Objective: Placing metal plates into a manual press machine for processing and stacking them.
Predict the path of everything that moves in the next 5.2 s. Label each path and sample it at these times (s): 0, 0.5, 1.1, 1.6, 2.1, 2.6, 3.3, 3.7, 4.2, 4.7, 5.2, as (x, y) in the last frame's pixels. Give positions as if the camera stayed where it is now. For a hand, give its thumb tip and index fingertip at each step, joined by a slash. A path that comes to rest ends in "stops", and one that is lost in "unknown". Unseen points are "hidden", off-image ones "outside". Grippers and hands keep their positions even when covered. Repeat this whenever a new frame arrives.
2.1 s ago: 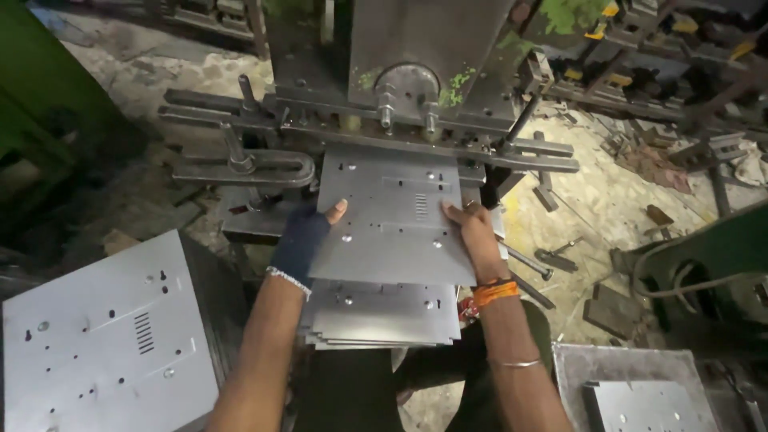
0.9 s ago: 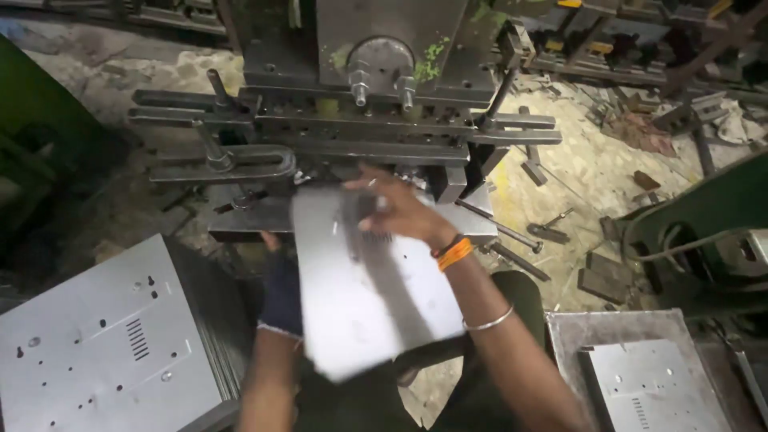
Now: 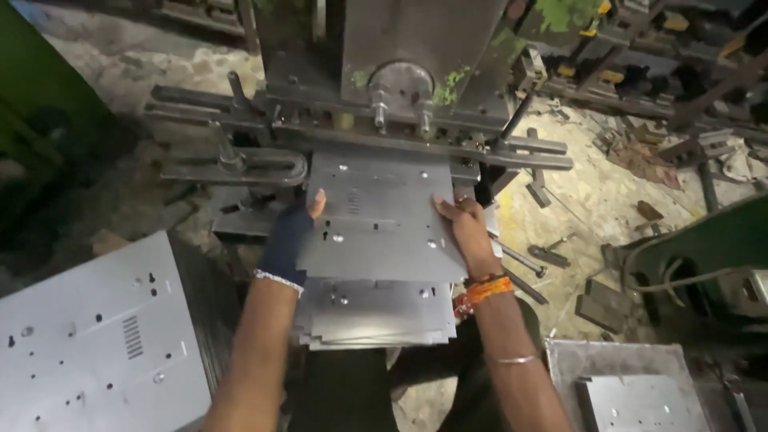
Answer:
perforated metal plate: (383, 218) (376, 213) (368, 311) stops
perforated metal plate: (94, 346) (94, 346) (94, 346) (89, 343) (202, 303) (380, 215) (369, 208) (369, 212) (353, 291) (381, 251) (372, 209)
left hand: (323, 194)/(320, 193) (315, 195)/(316, 199) (204, 237)/(187, 227) (20, 355)/(3, 371) (137, 315)/(116, 303) (335, 205)/(331, 195) (320, 194)/(309, 183) (321, 194)/(311, 185) (280, 238)/(313, 231) (336, 241)/(345, 237) (326, 175)/(306, 160)
right hand: (439, 201)/(435, 202) (429, 199)/(428, 199) (360, 228)/(368, 201) (126, 346)/(185, 292) (282, 300)/(283, 273) (439, 216)/(437, 212) (426, 204)/(427, 195) (418, 201)/(425, 191) (351, 251)/(350, 180) (426, 230)/(436, 219) (429, 186)/(441, 181)

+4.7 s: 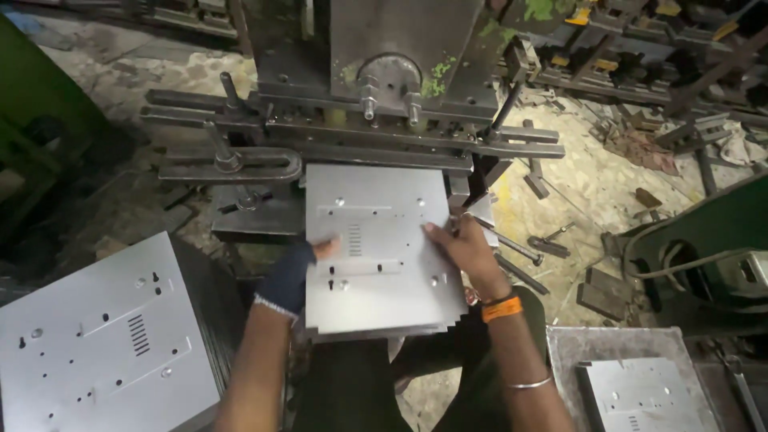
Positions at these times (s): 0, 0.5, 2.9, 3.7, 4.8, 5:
perforated metal plate: (382, 248) (371, 207) (387, 317) stops
perforated metal plate: (101, 343) (101, 343) (39, 340) (372, 215) (373, 219) (347, 255)
left hand: (337, 241)/(346, 237) (324, 175)/(304, 161) outside (324, 223)/(317, 214) (295, 216)/(320, 216) (270, 227)/(330, 224)
right hand: (425, 226)/(435, 215) (427, 183)/(439, 177) (107, 352)/(138, 309) (431, 207)/(429, 208) (410, 211)/(424, 208) (382, 221)/(376, 183)

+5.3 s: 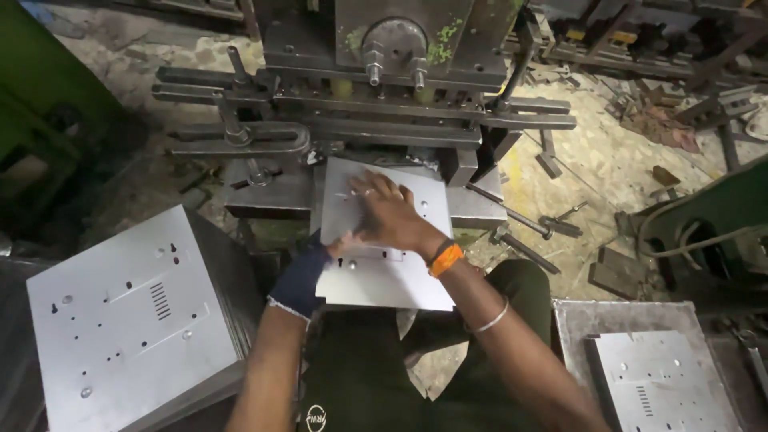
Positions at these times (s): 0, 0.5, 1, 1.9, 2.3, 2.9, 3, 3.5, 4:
perforated metal plate: (384, 238) (395, 210) (387, 188) (377, 179) (367, 235) stops
perforated metal plate: (130, 314) (130, 314) (130, 314) (130, 314) (130, 314) (127, 321) (121, 318) (189, 277) (389, 207)
left hand: (335, 232)/(353, 228) (346, 213)/(346, 210) (331, 176)/(328, 181) (322, 170)/(326, 180) (192, 212)/(181, 201) (44, 280)/(41, 329) (42, 281)/(48, 330) (131, 268)/(121, 268) (342, 202)/(342, 195)
right hand: (359, 244)/(351, 180) (448, 196)/(462, 187) (435, 168)/(440, 178) (427, 162)/(432, 165) (353, 192)/(350, 183) (137, 295)/(199, 244) (125, 296)/(186, 236) (256, 240)/(259, 206) (446, 198)/(445, 182)

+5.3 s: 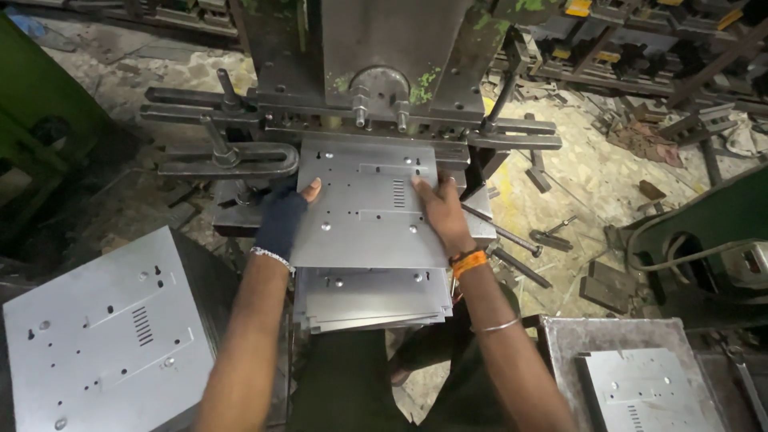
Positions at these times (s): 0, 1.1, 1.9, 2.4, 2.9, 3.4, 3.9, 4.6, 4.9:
perforated metal plate: (370, 202) (380, 220) (371, 206) (360, 227) (374, 298) stops
perforated metal plate: (108, 336) (108, 336) (108, 336) (108, 336) (112, 349) (136, 327) (371, 216) (371, 205) (371, 206)
left hand: (317, 184)/(310, 187) (329, 221)/(335, 219) (315, 191)/(311, 187) (235, 211)/(224, 204) (35, 327)/(17, 362) (52, 317)/(52, 344) (324, 222)/(317, 204) (323, 186)/(316, 181) (323, 187)/(311, 181)
right hand: (415, 182)/(424, 185) (434, 208)/(442, 192) (424, 186)/(425, 171) (382, 193)/(389, 170) (144, 320)/(186, 281) (181, 300)/(184, 266) (432, 210)/(428, 194) (429, 192)/(425, 181) (429, 192)/(425, 183)

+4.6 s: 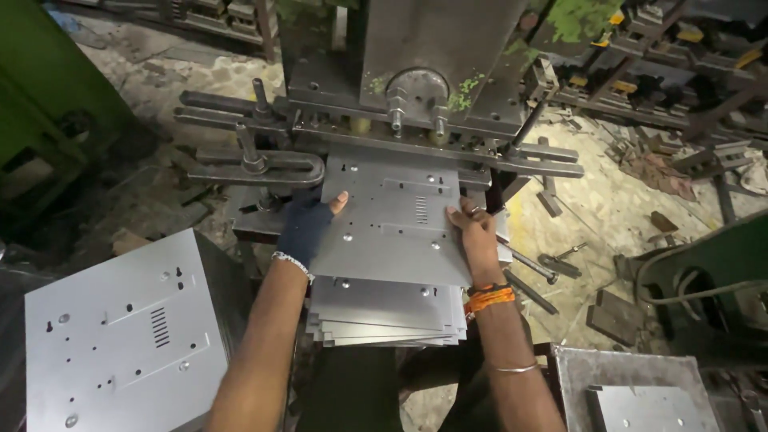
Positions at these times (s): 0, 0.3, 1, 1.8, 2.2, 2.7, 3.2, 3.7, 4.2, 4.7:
perforated metal plate: (391, 218) (391, 219) (395, 284) (393, 221) (387, 219) (383, 232) (399, 313) stops
perforated metal plate: (125, 336) (125, 336) (125, 336) (125, 336) (125, 336) (125, 336) (121, 346) (104, 340) (310, 279) (398, 219)
left hand: (346, 197)/(338, 190) (346, 197)/(333, 190) (327, 258)/(355, 258) (341, 198)/(323, 181) (334, 195)/(326, 186) (323, 213)/(311, 219) (67, 322)/(38, 348) (28, 323)/(54, 352) (230, 286)/(220, 261) (354, 205)/(347, 201)
right hand: (450, 210)/(445, 198) (449, 210)/(446, 201) (373, 267)/(366, 205) (449, 208)/(446, 207) (442, 206)/(441, 202) (435, 214)/(446, 203) (173, 333)/(204, 307) (144, 330)/(171, 296) (377, 266)/(381, 243) (457, 213)/(460, 208)

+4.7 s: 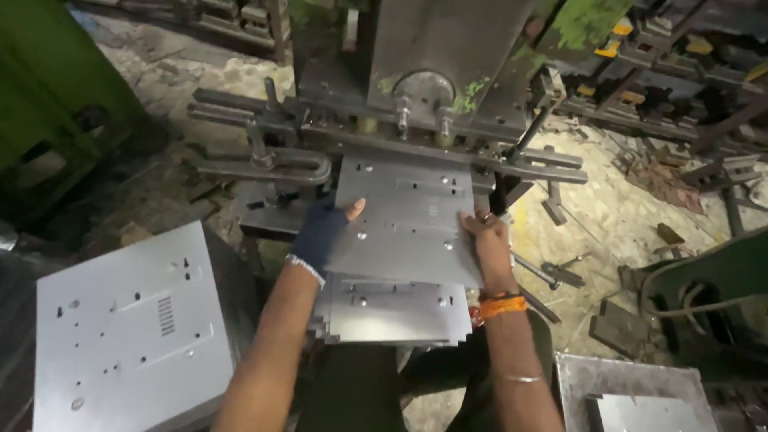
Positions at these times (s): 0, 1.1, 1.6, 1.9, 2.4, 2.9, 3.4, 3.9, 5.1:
perforated metal plate: (406, 218) (391, 242) (393, 273) (409, 221) (398, 219) (397, 210) (389, 260) stops
perforated metal plate: (132, 330) (132, 330) (132, 330) (132, 330) (132, 330) (132, 330) (132, 330) (113, 339) (400, 217)
left hand: (363, 203)/(356, 199) (308, 215)/(358, 218) (353, 276)/(359, 271) (357, 211)/(361, 215) (340, 201)/(341, 206) (338, 198)/(339, 200) (117, 298)/(110, 288) (58, 321)/(59, 352) (359, 206)/(343, 213)
right hand: (464, 214)/(467, 210) (427, 220)/(436, 201) (411, 251)/(427, 217) (464, 218)/(462, 218) (452, 206)/(451, 199) (451, 204)/(456, 197) (299, 277)/(303, 262) (144, 342)/(202, 284) (462, 219)/(465, 222)

